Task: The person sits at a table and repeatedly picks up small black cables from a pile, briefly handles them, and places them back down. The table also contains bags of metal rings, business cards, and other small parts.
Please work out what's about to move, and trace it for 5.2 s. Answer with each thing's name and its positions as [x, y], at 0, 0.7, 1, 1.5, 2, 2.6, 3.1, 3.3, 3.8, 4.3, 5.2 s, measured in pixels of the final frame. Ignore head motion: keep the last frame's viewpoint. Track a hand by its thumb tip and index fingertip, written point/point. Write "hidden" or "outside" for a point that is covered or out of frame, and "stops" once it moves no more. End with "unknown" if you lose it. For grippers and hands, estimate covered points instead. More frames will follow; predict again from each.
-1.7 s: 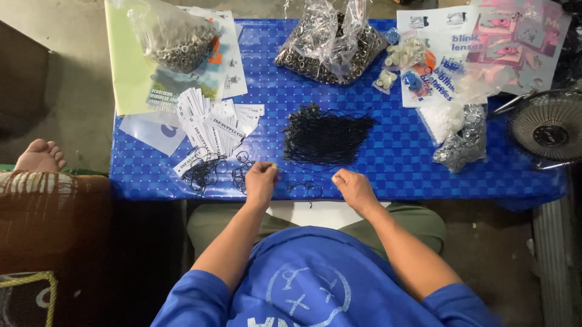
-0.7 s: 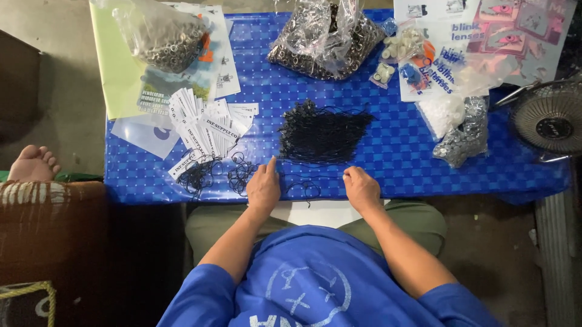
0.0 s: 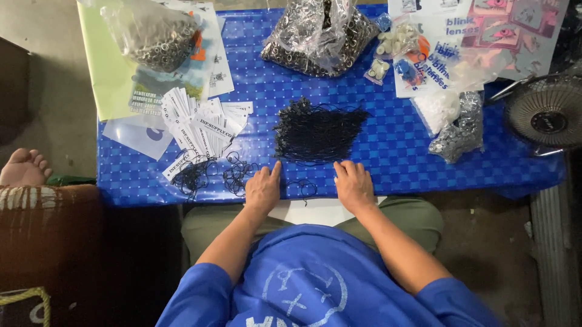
thin black cord: [300, 188] [304, 182] [306, 179] [293, 167] [306, 184] [306, 186] [285, 186] [294, 185] [297, 177] [307, 169] [310, 165]
thin black cord: [307, 189] [307, 184] [308, 181] [300, 169] [314, 182] [330, 181] [363, 166] stops
left hand: [277, 178]/[279, 164] [297, 186]/[300, 185] [298, 179]/[299, 181] [273, 162]/[272, 161] [281, 189]/[279, 191] [280, 183]/[276, 179] [278, 180]/[280, 176] [290, 186]/[294, 181] [272, 176]/[275, 170] [276, 176]/[272, 166] [296, 188]/[283, 166]
right hand: [337, 178]/[336, 165] [331, 186]/[331, 173] [316, 186]/[310, 168] [314, 172]/[311, 175] [335, 176]/[333, 180] [350, 177]/[348, 179] [368, 171]/[369, 164] [332, 180]/[332, 161] [326, 183]/[324, 186] [337, 175]/[338, 167] [332, 188]/[338, 172]

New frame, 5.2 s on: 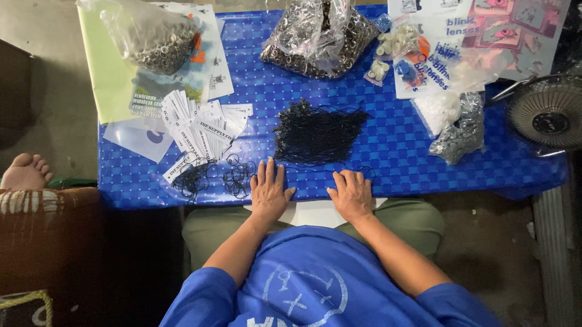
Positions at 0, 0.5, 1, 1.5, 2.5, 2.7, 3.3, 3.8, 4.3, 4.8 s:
thin black cord: [364, 170] [364, 170] [364, 170] [364, 170] [339, 191] [309, 194] [304, 186] [299, 180] [304, 167] [304, 167]
left hand: [294, 189]/[281, 168] [300, 194]/[295, 170] [302, 208]/[300, 179] [292, 205]/[298, 179] [303, 197]/[302, 174] [309, 201]/[311, 187] [287, 176]/[286, 176] [284, 173]/[283, 173] [274, 171]/[272, 171] [280, 183]/[276, 168]
right hand: [331, 189]/[336, 173] [328, 192]/[330, 173] [323, 196]/[325, 174] [324, 197]/[325, 176] [345, 193]/[340, 189] [317, 195]/[310, 189] [321, 193]/[320, 195] [315, 187]/[313, 190] [333, 175]/[334, 169] [327, 191]/[329, 173]

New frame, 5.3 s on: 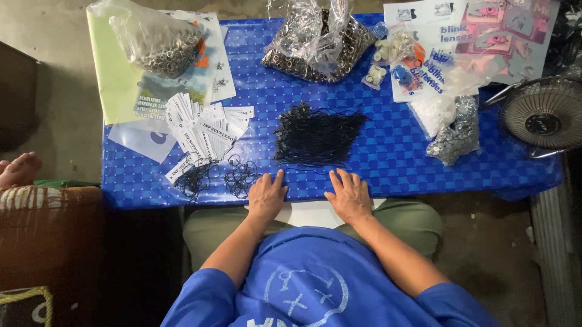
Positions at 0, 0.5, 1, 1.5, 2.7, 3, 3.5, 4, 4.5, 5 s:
thin black cord: hidden hidden hidden hidden hidden hidden hidden [240, 168] [262, 176] [265, 178]
left hand: [286, 187]/[282, 170] [285, 187]/[279, 171] [285, 186]/[277, 169] [288, 181]/[279, 164] [250, 176]/[247, 171] [247, 171]/[245, 175] [249, 175]/[245, 177] [241, 172]/[241, 167] [260, 180]/[261, 174] [262, 181]/[264, 175]
right hand: [329, 192]/[331, 172] [327, 193]/[331, 173] [327, 192]/[332, 173] [328, 188]/[334, 169] [326, 190]/[333, 168] [326, 190]/[332, 169] [326, 191]/[332, 169] [327, 192]/[333, 171] [296, 191]/[292, 176] [266, 178]/[268, 179]

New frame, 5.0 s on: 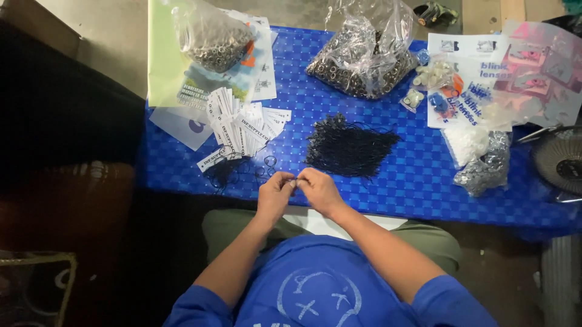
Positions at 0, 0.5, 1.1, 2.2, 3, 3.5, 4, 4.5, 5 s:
thin black cord: [296, 181] [318, 183] [324, 192] [318, 200] [314, 190] [329, 191] [332, 195] [341, 196] [335, 181]
left hand: [293, 184]/[294, 178] [287, 174]/[282, 159] [325, 198]/[321, 198] [296, 185]/[295, 182] [282, 184]/[284, 180] [299, 186]/[293, 186] [300, 191]/[292, 174] [328, 203]/[327, 200] [306, 182]/[303, 177]
right hand: [297, 181]/[299, 182] [329, 187]/[330, 188] [328, 194]/[327, 183] [339, 210]/[337, 213] [345, 205]/[342, 210] [362, 200]/[361, 202] [364, 199]/[361, 200] [358, 192]/[356, 192] [362, 190]/[362, 187]

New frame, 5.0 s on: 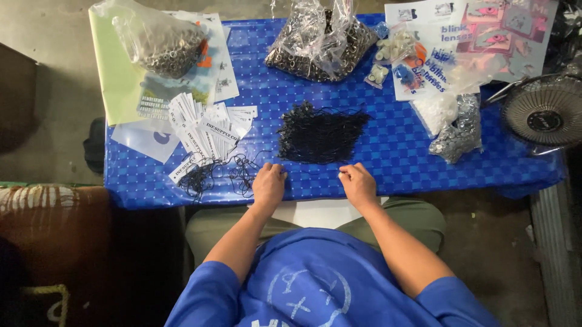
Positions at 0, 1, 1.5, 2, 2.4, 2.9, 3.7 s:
thin black cord: hidden hidden hidden hidden hidden [245, 169] [258, 169]
left hand: [284, 176]/[280, 171] [304, 191]/[282, 162] [256, 181]/[242, 162] [246, 170]/[244, 158] [247, 170]/[244, 171] [244, 170]/[241, 173] [239, 171]/[232, 158]
right hand: [341, 174]/[341, 171] [334, 186]/[345, 164] [337, 186]/[348, 162] [336, 186]/[348, 162] [336, 186]/[347, 164] [266, 183]/[259, 173] [271, 172]/[268, 168]

